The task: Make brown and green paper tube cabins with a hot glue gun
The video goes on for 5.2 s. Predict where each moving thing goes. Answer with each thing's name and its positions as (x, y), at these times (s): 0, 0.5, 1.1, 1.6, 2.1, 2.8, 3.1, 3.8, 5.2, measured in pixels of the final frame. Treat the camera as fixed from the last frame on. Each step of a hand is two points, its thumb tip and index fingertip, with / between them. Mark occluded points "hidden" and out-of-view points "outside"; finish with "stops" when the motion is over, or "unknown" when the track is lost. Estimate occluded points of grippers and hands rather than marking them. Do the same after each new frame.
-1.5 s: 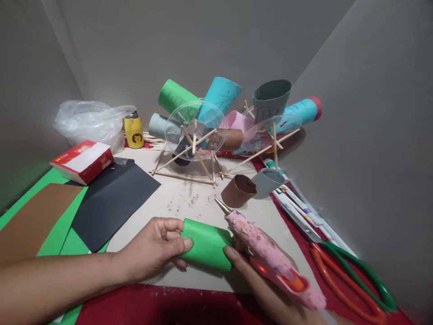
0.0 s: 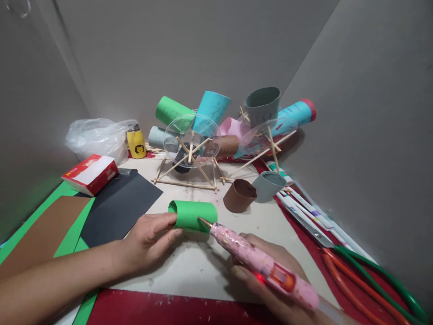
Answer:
green paper tube: (194, 217) (197, 223) (201, 229) (202, 226) (204, 229) (204, 228) (203, 225) (200, 222) (194, 214)
pink hot glue gun: (260, 262) (248, 269) (245, 267) (247, 255) (243, 259) (249, 268) (252, 268) (256, 266) (268, 263)
left hand: (179, 235)/(190, 226) (182, 243)/(193, 228) (184, 250)/(198, 233) (185, 248)/(196, 215) (187, 253)/(198, 222) (186, 248)/(197, 217) (183, 244)/(193, 215) (181, 240)/(190, 208) (176, 230)/(177, 200)
right hand: (233, 266)/(241, 275) (226, 275)/(244, 284) (228, 281)/(236, 283) (230, 268)/(223, 270) (228, 274)/(209, 260) (228, 282)/(213, 268) (232, 282)/(238, 285) (233, 277)/(225, 270) (240, 272)/(224, 260)

